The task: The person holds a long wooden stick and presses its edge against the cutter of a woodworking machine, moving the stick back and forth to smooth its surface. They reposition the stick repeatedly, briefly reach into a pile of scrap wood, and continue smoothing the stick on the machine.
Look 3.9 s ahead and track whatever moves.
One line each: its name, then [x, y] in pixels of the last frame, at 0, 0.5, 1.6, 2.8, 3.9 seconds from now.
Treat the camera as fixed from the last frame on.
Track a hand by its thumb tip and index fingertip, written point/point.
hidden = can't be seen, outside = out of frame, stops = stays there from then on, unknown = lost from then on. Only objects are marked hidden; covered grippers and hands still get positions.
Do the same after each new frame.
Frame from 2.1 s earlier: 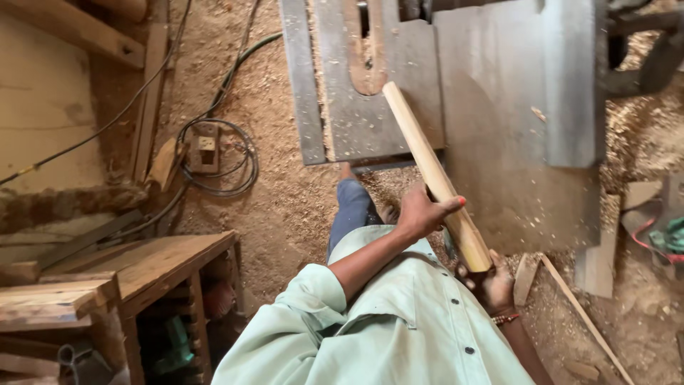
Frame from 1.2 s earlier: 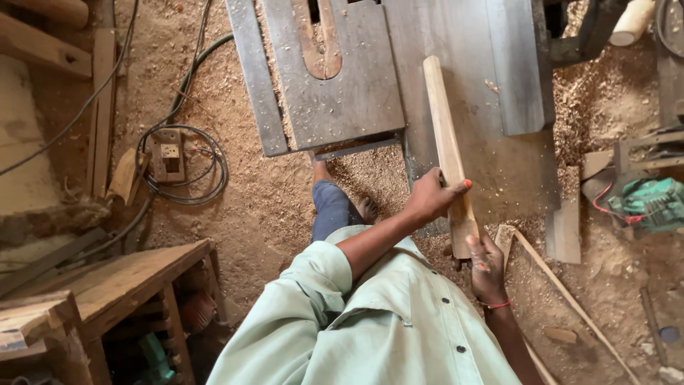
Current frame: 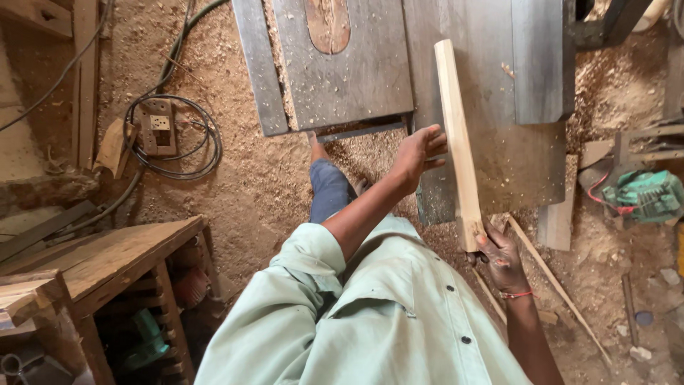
long pale wooden stick: [458, 147] [468, 230] [453, 235] [434, 225] [456, 220]
left hand: [432, 128]/[441, 125] [441, 229]/[457, 222] [416, 245]/[435, 249] [404, 210]/[430, 224] [410, 219]/[440, 243]
right hand: [480, 237]/[470, 222] [491, 311]/[464, 306] [454, 336]/[468, 311] [439, 319]/[465, 298] [480, 305]/[460, 299]

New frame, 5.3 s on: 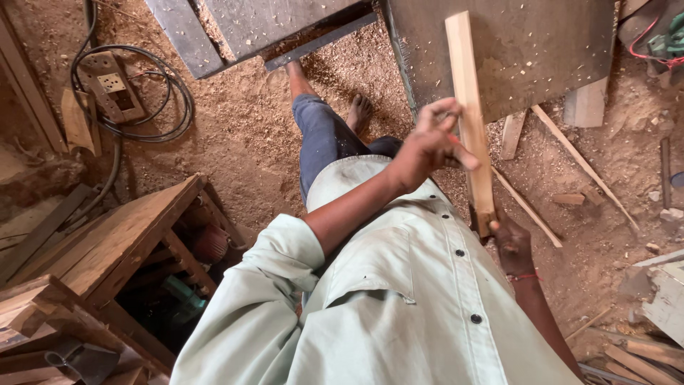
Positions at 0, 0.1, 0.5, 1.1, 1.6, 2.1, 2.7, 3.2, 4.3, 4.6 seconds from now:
long pale wooden stick: [471, 123] [468, 127] [461, 133] [463, 162] [460, 145] [463, 122] [499, 100] [540, 93] outside outside
left hand: [454, 143]/[449, 102] [423, 121]/[432, 101] [406, 117]/[426, 115] [398, 132]/[407, 150] [395, 120]/[412, 130] [409, 114]/[455, 150] [461, 168]/[429, 134] [501, 236]/[500, 187] [432, 98]/[430, 81] [436, 2]/outside
right hand: [496, 220]/[492, 203] [487, 229]/[495, 204] [470, 246]/[488, 216] [473, 264]/[487, 238] [467, 247]/[488, 221] [473, 228]/[493, 201] [507, 221]/[499, 205] [544, 210]/[532, 195] [467, 81]/[479, 75] [449, 45]/outside

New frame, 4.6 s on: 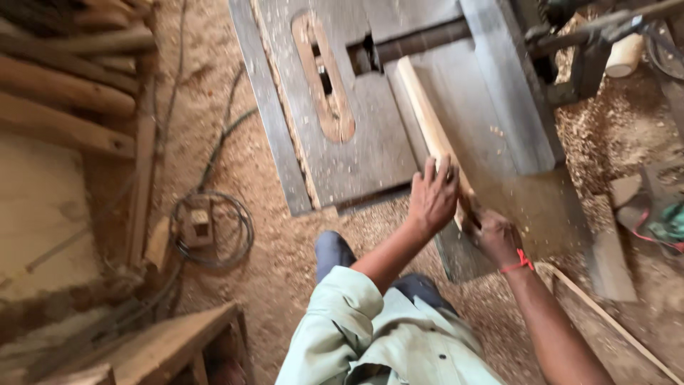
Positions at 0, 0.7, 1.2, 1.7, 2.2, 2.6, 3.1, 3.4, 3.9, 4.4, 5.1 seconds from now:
long pale wooden stick: [436, 141] [426, 116] [409, 82] [385, 8] [382, 177] [453, 206] [465, 197] [455, 162] [451, 139] [447, 133] [435, 105]
left hand: [452, 191]/[452, 163] [444, 165]/[438, 141] [427, 126]/[420, 112] [358, 193]/[355, 166] [386, 187]/[381, 182] [458, 226]/[456, 217] [464, 209]/[473, 203] [480, 198]/[464, 215] [475, 173]/[462, 177] [471, 171]/[463, 176] [462, 145]/[454, 152]
right hand: [464, 217]/[468, 187] [447, 194]/[446, 165] [432, 152]/[431, 115] [394, 67]/[399, 45] [441, 230]/[425, 242] [497, 279]/[472, 277] [525, 269]/[482, 274] [488, 235]/[481, 211] [474, 217]/[485, 180] [463, 216]/[480, 171] [454, 191]/[467, 145]

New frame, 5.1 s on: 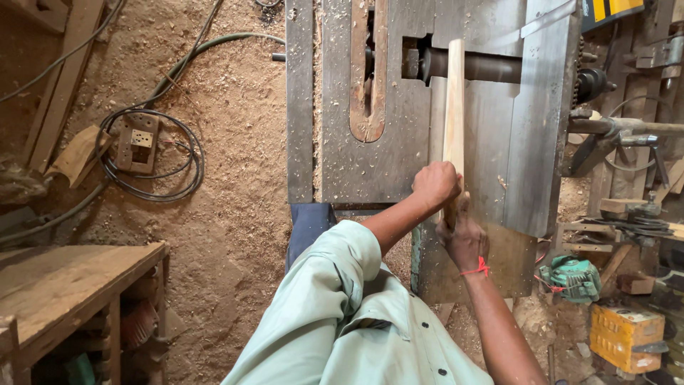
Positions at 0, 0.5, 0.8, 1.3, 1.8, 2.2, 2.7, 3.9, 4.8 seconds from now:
long pale wooden stick: [454, 130] [461, 75] [469, 11] [408, 176] [450, 220] [443, 206] [451, 190] [444, 137] [460, 32]
left hand: [460, 177]/[449, 179] [385, 224]/[375, 226] [369, 225]/[361, 227] [422, 197]/[411, 192] [443, 232]/[453, 234] [461, 220]/[452, 223] [466, 203]/[457, 211] [455, 182]/[439, 188] [398, 178]/[380, 193]
right hand: [440, 218]/[473, 185] [445, 158]/[477, 121] [446, 75]/[472, 50] [445, 251]/[420, 261] [475, 301]/[437, 284] [463, 287]/[437, 276] [466, 273]/[440, 262] [428, 216]/[460, 190] [436, 95]/[474, 53]

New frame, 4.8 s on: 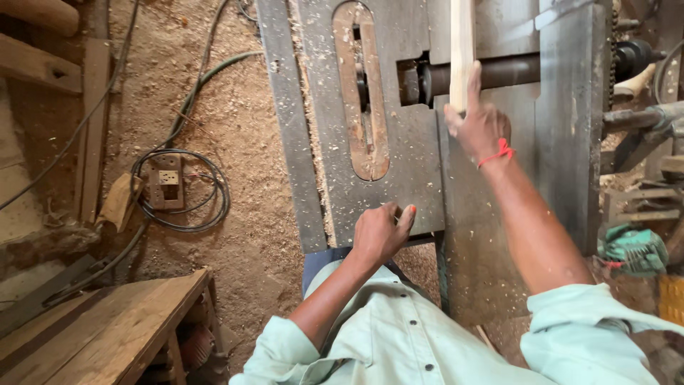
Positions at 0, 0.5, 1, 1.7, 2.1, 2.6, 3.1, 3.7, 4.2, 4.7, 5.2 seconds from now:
long pale wooden stick: [463, 37] [418, 182] [475, 227] [459, 185] [455, 179] [455, 159] [457, 132] [469, 50] [346, 197] [238, 331] [200, 339]
left hand: [414, 207]/[397, 222] [441, 217]/[415, 205] [480, 258]/[483, 247] [481, 232]/[457, 232] [476, 224]/[456, 224] [472, 208]/[453, 212] [470, 185]/[452, 192] [390, 230]/[377, 237] [323, 190]/[335, 170] [251, 343]/[254, 343] outside
right hand: [445, 109]/[482, 58] [466, 260]/[436, 262] [513, 301]/[473, 304] [455, 263]/[480, 236] [451, 262]/[480, 230] [452, 243]/[471, 218] [449, 223]/[467, 196] [446, 137]/[476, 97] [404, 254]/[386, 241] [312, 339]/[300, 309] [267, 359]/[264, 336]

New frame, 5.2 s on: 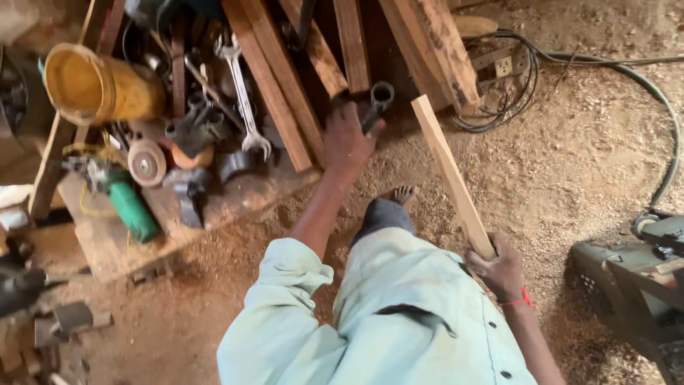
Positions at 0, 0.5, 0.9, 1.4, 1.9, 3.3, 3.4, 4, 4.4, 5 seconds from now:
long pale wooden stick: [453, 179] [473, 188] [509, 239] [516, 282] [547, 209] [573, 242] [545, 268] [501, 329] [529, 288] [538, 257]
grey metal axe head: [376, 107] [414, 110] [553, 186] outside [619, 172] outside outside outside outside [628, 206]
left hand: [380, 128]/[352, 113] [402, 125]/[413, 128] [476, 205]/[484, 195] [561, 260]/[579, 245] [546, 155]/[543, 150] [625, 197]/[612, 198] [632, 206]/[635, 198] [611, 327]/[583, 304] [567, 247]/[608, 242] [557, 174]/[559, 172]
right hand: [466, 252]/[479, 240] [487, 267]/[502, 256] [499, 290]/[521, 284] [517, 304]/[542, 315] [502, 300]/[517, 291] [523, 277]/[542, 273] [499, 286]/[510, 282] [499, 293]/[509, 291] [479, 307]/[495, 288] [501, 281]/[520, 268]

